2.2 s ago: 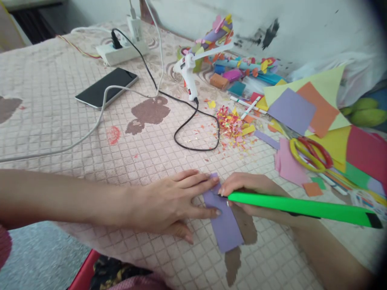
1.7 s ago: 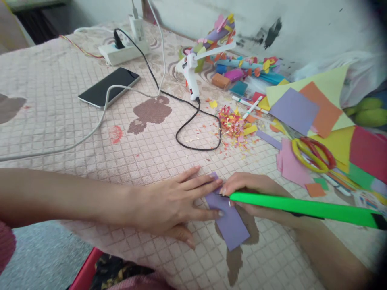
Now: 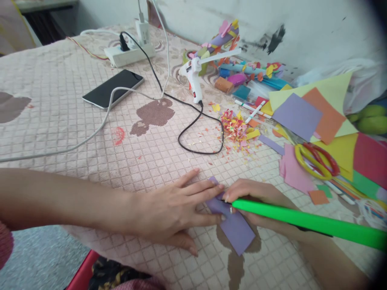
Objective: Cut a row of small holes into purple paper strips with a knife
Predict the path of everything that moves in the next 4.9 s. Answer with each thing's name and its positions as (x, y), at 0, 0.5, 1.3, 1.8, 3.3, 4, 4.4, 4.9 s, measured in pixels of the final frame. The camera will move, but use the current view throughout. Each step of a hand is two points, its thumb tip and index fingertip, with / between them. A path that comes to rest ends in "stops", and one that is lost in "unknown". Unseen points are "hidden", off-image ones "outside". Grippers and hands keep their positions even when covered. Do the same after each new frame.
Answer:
purple paper strip: (229, 217) (230, 216) (230, 215) (229, 213) (228, 212) (227, 211) stops
green utility knife: (307, 221) (311, 221) (311, 220) (308, 217) (312, 230) (309, 227) (311, 227) (312, 225)
left hand: (197, 256)/(224, 220) (199, 253)/(224, 221) (198, 250)/(223, 218) (198, 251)/(223, 217) (196, 245)/(222, 220) (198, 247)/(221, 217) (195, 244)/(222, 218) (196, 243)/(222, 219)

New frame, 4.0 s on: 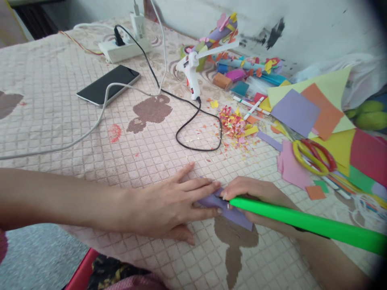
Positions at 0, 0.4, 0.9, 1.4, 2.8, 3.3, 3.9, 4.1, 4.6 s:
purple paper strip: (225, 207) (224, 207) (223, 205) (222, 204) (221, 202) (219, 200) stops
left hand: (196, 243)/(219, 213) (193, 241)/(221, 214) (194, 240)/(220, 215) (190, 237)/(217, 215) stops

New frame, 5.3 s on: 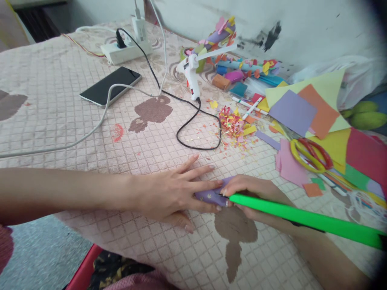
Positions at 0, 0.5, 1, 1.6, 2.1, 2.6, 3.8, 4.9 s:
green utility knife: (306, 218) (305, 217) (307, 217) (306, 218) (305, 217) (303, 213) (302, 212) (301, 210)

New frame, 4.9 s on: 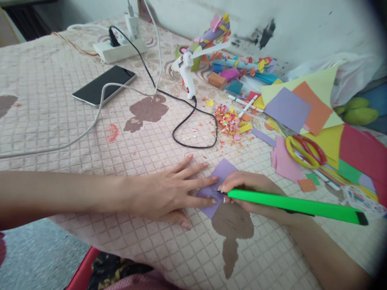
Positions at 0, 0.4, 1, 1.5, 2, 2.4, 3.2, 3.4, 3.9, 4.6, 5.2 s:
purple paper strip: (215, 188) (216, 188) (215, 187) (214, 186) (213, 187) (212, 186) (211, 186) (210, 186) (209, 186) stops

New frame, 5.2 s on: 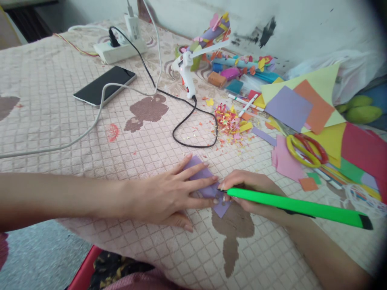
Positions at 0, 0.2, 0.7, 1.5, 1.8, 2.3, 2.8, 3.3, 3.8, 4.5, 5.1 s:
purple paper strip: (207, 186) (207, 186) (207, 187) (206, 186) (204, 187) (204, 188) (204, 190) stops
green utility knife: (296, 206) (296, 206) (297, 207) (303, 214) (302, 213) (303, 211) (302, 212) (301, 214) (298, 206) (299, 208) (299, 209)
left hand: (191, 229)/(216, 203) (191, 228)/(218, 205) (192, 230)/(219, 204) (190, 229)/(217, 202) (191, 228)/(216, 201) (195, 227)/(215, 202) (196, 232)/(217, 203) (195, 230)/(214, 201) (194, 226)/(214, 205) (194, 223)/(216, 205) (188, 214)/(218, 203)

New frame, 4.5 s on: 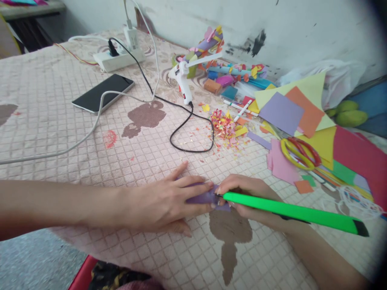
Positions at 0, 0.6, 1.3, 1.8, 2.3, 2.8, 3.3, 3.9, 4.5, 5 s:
left hand: (192, 229)/(214, 209) (186, 220)/(215, 207) (185, 222)/(213, 209) (186, 222)/(216, 206) (186, 224)/(215, 208) (189, 230)/(214, 207) (186, 222)/(214, 207) (185, 211)/(212, 208) (188, 220)/(217, 206) (188, 220)/(215, 204)

